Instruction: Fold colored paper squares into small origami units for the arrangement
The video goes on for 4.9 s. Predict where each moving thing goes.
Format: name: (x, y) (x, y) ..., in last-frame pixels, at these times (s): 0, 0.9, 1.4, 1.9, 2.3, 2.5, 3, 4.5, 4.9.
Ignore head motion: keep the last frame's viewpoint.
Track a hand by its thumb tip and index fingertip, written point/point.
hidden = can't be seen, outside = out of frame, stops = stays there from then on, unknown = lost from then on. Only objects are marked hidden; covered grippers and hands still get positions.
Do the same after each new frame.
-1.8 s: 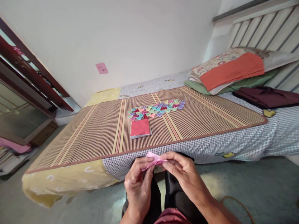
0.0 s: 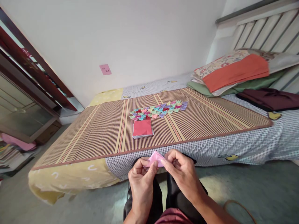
pink origami paper: (156, 158) (159, 162) (159, 163) (158, 163) (160, 163) (161, 162) stops
left hand: (158, 161)/(154, 167) (160, 164)/(155, 172) (160, 164)/(156, 172) (158, 162)/(148, 160) (155, 163)/(150, 159) (155, 167)/(152, 163) (158, 167)/(158, 168) (170, 163)/(165, 171) (169, 162)/(164, 175)
right hand: (162, 158)/(169, 167) (161, 157)/(167, 167) (161, 157)/(166, 165) (159, 157)/(161, 164) (160, 155)/(163, 163) (161, 155)/(164, 161) (164, 154)/(166, 162) (165, 155)/(167, 163) (164, 157)/(168, 165)

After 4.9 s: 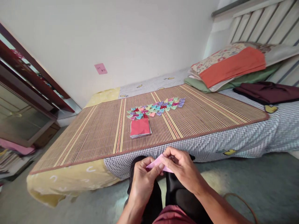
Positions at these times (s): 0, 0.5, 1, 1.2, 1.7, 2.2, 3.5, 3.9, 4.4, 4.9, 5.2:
left hand: (165, 162)/(160, 174) (158, 157)/(156, 165) (157, 159)/(157, 165) (156, 159)/(155, 166) (156, 159)/(153, 170) (165, 164)/(160, 176) (164, 167)/(162, 174) (162, 168)/(160, 175) (164, 169)/(158, 177) (159, 165)/(153, 174) (155, 162)/(152, 169)
right hand: (159, 157)/(164, 164) (158, 164)/(167, 168) (157, 162)/(165, 170) (159, 160)/(167, 171) (167, 155)/(168, 163) (160, 156)/(164, 168) (160, 160)/(164, 167) (159, 160)/(160, 163) (160, 161)/(168, 170) (161, 157)/(167, 170) (155, 165)/(168, 174)

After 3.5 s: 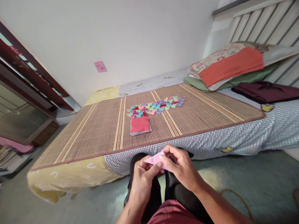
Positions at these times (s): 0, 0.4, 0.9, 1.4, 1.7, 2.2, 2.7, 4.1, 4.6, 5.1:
pink origami paper: (157, 159) (159, 161) (159, 162) (158, 161) (156, 157) (158, 168) (157, 161) (159, 164) (159, 164) (161, 162)
left hand: (164, 161)/(162, 168) (162, 162)/(160, 169) (164, 163)/(158, 171) (159, 159)/(153, 168) (156, 157)/(152, 164) (157, 159)/(155, 167) (154, 155)/(154, 160) (155, 154)/(164, 164) (159, 157)/(165, 161) (157, 155)/(166, 164)
right hand: (160, 155)/(164, 162) (159, 155)/(160, 158) (160, 156)/(167, 165) (161, 152)/(167, 165) (156, 160)/(168, 168) (162, 157)/(174, 167) (156, 161)/(160, 164) (162, 158)/(155, 160) stops

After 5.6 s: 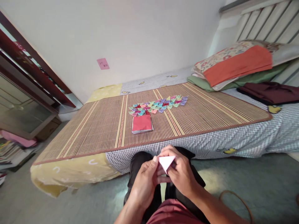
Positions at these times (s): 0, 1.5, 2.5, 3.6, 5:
pink origami paper: (166, 162) (160, 162) (161, 169) (164, 177) (161, 173)
left hand: (161, 155)/(171, 166) (157, 157)/(161, 162) (160, 161)/(160, 173) (167, 166)/(161, 179) (159, 168)/(160, 170)
right hand: (162, 157)/(160, 163) (164, 155)/(165, 161) (161, 159)/(164, 168) (159, 161)/(165, 168) (156, 159)/(160, 165)

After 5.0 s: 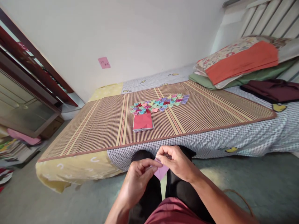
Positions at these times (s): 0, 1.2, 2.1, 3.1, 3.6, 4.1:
pink origami paper: (161, 170) (150, 161) (153, 161) (154, 166) (154, 167) (155, 168)
left hand: (159, 165)/(160, 168) (153, 167)/(154, 155) (153, 159)/(158, 161) (152, 159)/(151, 169) (153, 160)/(150, 168) (153, 159)/(149, 159)
right hand: (156, 156)/(160, 162) (156, 158)/(154, 161) (154, 158)/(156, 164) (156, 158)/(157, 164) (156, 159)/(158, 164) (156, 158)/(157, 161)

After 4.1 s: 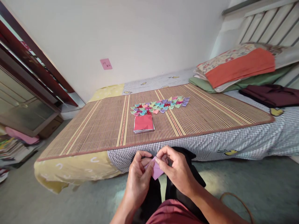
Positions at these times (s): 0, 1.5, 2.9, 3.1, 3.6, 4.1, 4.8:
pink origami paper: (157, 169) (156, 164) (157, 169) (152, 164) (156, 165) stops
left hand: (155, 159)/(151, 159) (154, 159)/(153, 159) (157, 160)/(158, 174) (151, 156)/(154, 168) (152, 155)/(153, 175) (159, 159)/(155, 170) (157, 158)/(153, 169)
right hand: (158, 158)/(159, 161) (156, 155)/(160, 164) (157, 156)/(161, 167) (155, 159)/(160, 167) (154, 156)/(155, 162) stops

